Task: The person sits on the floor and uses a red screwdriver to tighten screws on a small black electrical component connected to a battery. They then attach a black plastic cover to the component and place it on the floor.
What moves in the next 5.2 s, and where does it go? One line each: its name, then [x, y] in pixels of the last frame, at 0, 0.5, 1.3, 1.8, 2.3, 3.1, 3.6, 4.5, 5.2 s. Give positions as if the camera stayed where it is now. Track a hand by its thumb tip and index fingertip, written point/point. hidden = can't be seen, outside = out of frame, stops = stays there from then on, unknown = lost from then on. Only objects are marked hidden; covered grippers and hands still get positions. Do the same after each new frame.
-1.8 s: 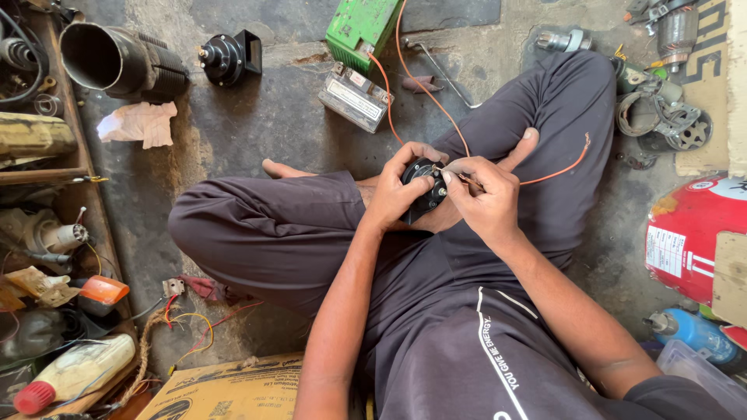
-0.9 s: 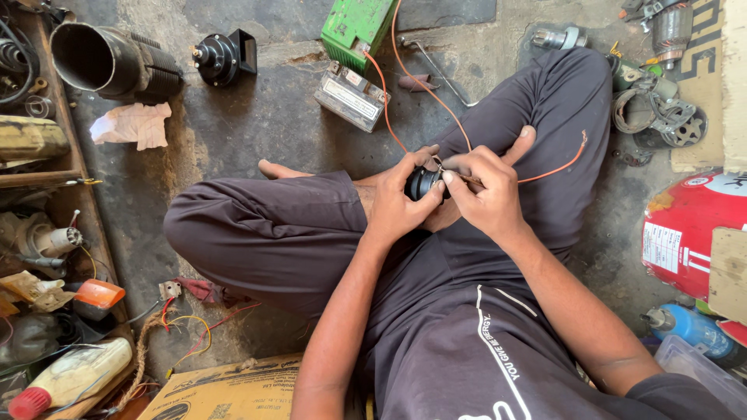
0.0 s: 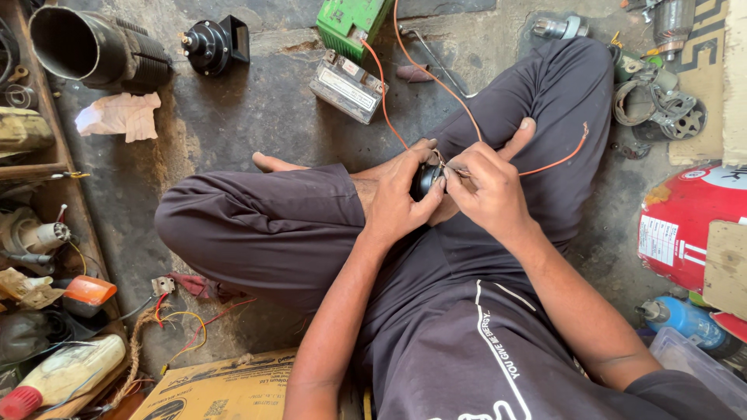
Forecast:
round black horn: [427, 181] [427, 181] [427, 204] [424, 218] [446, 174] [474, 200] [449, 201] [448, 193] [448, 241]
orange wire: [444, 85] [440, 89] [445, 92] [452, 86] [454, 86] [456, 89] [486, 78] [479, 87] [442, 91]
left hand: [441, 183]/[433, 155] [439, 183]/[432, 157] [429, 197]/[441, 187] [427, 204]/[442, 196] [444, 213]/[417, 158] [455, 261]/[488, 245] [434, 201]/[445, 177] [381, 193]/[437, 210] [439, 284]/[425, 212]
right hand: [449, 174]/[454, 166] [448, 174]/[452, 162] [462, 185]/[455, 177] [467, 202]/[446, 188] [475, 187]/[474, 178] [498, 166]/[496, 160] [490, 237]/[482, 227] [483, 212]/[490, 198] [480, 199]/[478, 189]

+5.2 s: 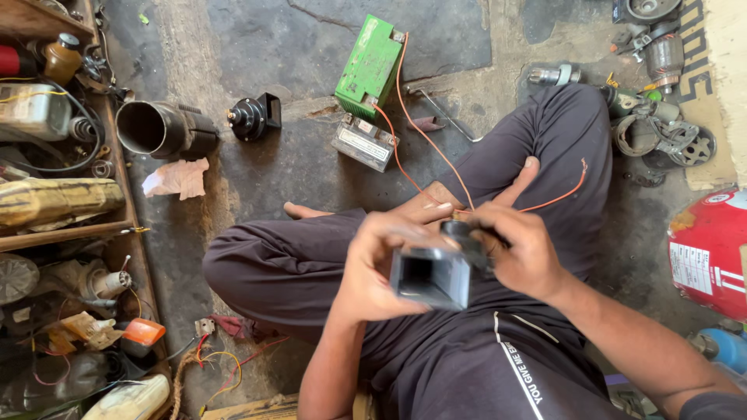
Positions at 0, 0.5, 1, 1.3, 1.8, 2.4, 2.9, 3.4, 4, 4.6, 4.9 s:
round black horn: [441, 268] [424, 227] [414, 245] [426, 247] [417, 232] [409, 270] [476, 299] [494, 326] [393, 382] [427, 246] [431, 220]
orange wire: [430, 141] [435, 134] [427, 137] [418, 138] [399, 180] hidden hidden hidden hidden [424, 176] [399, 183]
left hand: [432, 306]/[414, 241] [388, 232]/[439, 209] [404, 296]/[400, 228] [429, 290]/[400, 207] [410, 263]/[388, 204] outside outside outside outside outside [438, 274]/[421, 247]
right hand: [471, 230]/[469, 222] [473, 204]/[477, 201] [453, 223]/[461, 214] [460, 213]/[467, 207] [457, 203]/[455, 204] [426, 288]/[424, 252] [496, 324]/[491, 273] [517, 358]/[510, 301] [417, 404]/[396, 349] [438, 260]/[440, 226] [435, 236]/[447, 206]

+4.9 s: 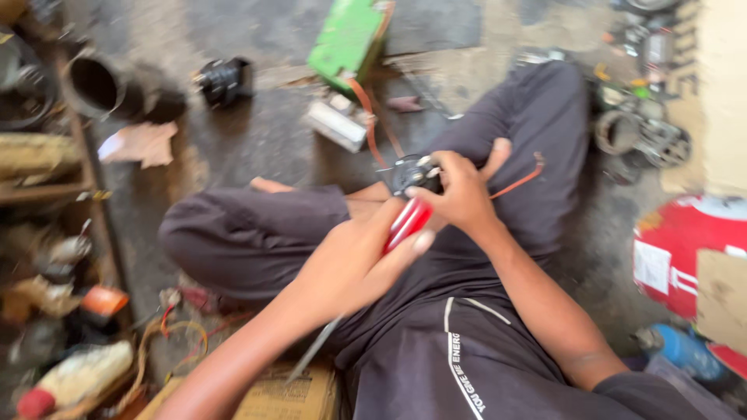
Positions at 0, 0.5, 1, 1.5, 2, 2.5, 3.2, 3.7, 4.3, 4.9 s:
round black horn: [413, 177] [398, 156] [372, 153] [370, 178] [373, 182] [379, 183] [385, 181] [378, 187] [350, 173] [363, 174]
red-handled screwdriver: [371, 271] [433, 236] [333, 165] [333, 165] [333, 165] [333, 165] [333, 165] [333, 165] [373, 195] [374, 199]
orange wire: [389, 131] [376, 110] stops
orange wire: [498, 194] [498, 194] [498, 194] [466, 189] [448, 144] [450, 148] [418, 117] [439, 117] [428, 92] [434, 97]
left hand: [419, 243]/[404, 209] [403, 174]/[381, 143] [395, 168]/[355, 133] [394, 200]/[372, 144] [396, 210]/[371, 148] [399, 213]/[378, 150] [389, 205]/[389, 151] [370, 157]/[385, 160] [337, 150]/[346, 144] [351, 151]/[361, 148]
right hand: [414, 195]/[432, 165] [489, 183]/[491, 171] [493, 178]/[484, 170] [517, 173]/[513, 162] [397, 163]/[399, 158] [381, 162]/[386, 152] [385, 159]/[389, 148] [395, 140]/[397, 123] [384, 71]/[390, 66] [369, 97]/[377, 53]

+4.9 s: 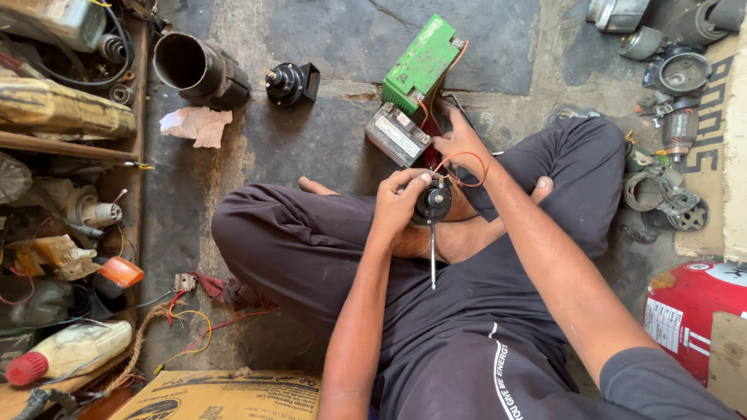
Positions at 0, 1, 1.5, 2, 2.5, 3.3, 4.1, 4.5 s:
round black horn: [433, 199] [452, 209] [453, 208] [455, 207] [457, 204] [459, 203] [452, 210] [456, 210]
red-handled screwdriver: [433, 231] [701, 147] [615, 251] [604, 246] [623, 247] [624, 248] [603, 276] [609, 261]
orange wire: [473, 156] [493, 191] [499, 186] [499, 185] [502, 186] [502, 185] [495, 188] [499, 190]
left hand: [425, 179]/[433, 177] [456, 186]/[456, 183] [461, 183]/[463, 185] [460, 182]/[463, 185] [464, 181]/[467, 186] [464, 180]/[468, 186] [459, 184]/[461, 189] [460, 186]/[462, 191]
right hand: [433, 142]/[439, 109] outside [710, 278]/outside [691, 269]/[743, 255] [690, 263]/outside [688, 266]/[742, 256] [622, 294]/[650, 272] [626, 270]/[678, 231]

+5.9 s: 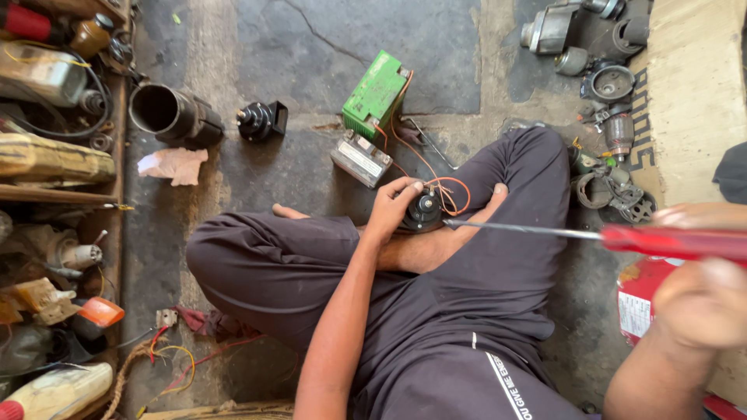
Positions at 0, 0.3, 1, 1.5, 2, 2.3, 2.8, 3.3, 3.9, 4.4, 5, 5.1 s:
red-handled screwdriver: [600, 236] [560, 207] [522, 226] [521, 220] [508, 177] [570, 227] [522, 221] [514, 218] [480, 212] [508, 208] [568, 214] [599, 223]
orange wire: [462, 184] [463, 187] [445, 208] [444, 207] [463, 188] [462, 188] [465, 190] [466, 190] [465, 190] [466, 193] [467, 184] [467, 184]
right hand: [673, 240]/[670, 232] [539, 212]/[547, 195] [439, 189]/[439, 182] [436, 192]/[435, 185] [485, 168]/[491, 165] [725, 229]/[660, 250] [677, 221]/[626, 222] [655, 214]/[601, 218] [540, 221]/[568, 192] [563, 212]/[618, 186] [642, 219]/[653, 202] [668, 224]/[664, 208]

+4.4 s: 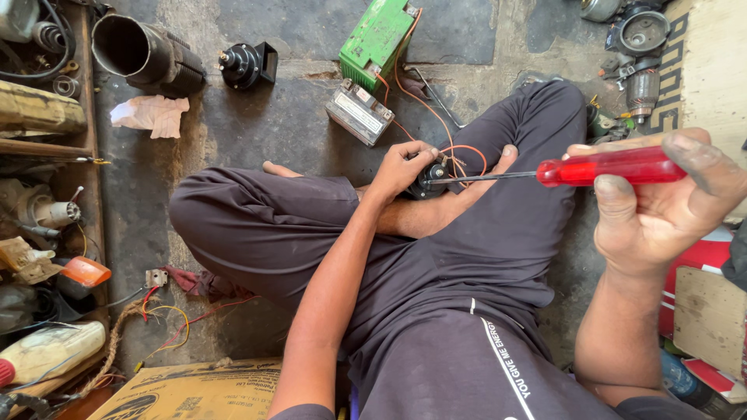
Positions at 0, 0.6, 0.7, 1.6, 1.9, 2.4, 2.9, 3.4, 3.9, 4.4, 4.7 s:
red-handled screwdriver: [537, 174] [604, 182] [638, 193] [636, 214] [529, 137] [521, 144] [518, 144] [518, 140] [541, 146] [580, 157] [579, 161]
orange wire: [479, 153] [481, 143] [480, 144] [485, 180] [473, 183] [463, 181] [462, 181] [464, 178] [480, 143] [483, 143] [494, 174]
left hand: [434, 153]/[439, 158] [435, 148]/[441, 156] [435, 145]/[440, 156] [423, 144]/[434, 154] [422, 143]/[433, 153] [423, 146]/[436, 154] [421, 146]/[433, 154] [430, 151]/[439, 155] [432, 148]/[441, 153] stops
right hand: [602, 180]/[676, 152] [697, 192]/[710, 171] [725, 198]/[719, 179] [546, 112]/[565, 104] [507, 139]/[509, 131] [449, 153]/[442, 143] [447, 156]/[445, 151] [447, 148]/[444, 139] [607, 132]/[591, 118] [706, 134]/[644, 143] [616, 116]/[628, 126]

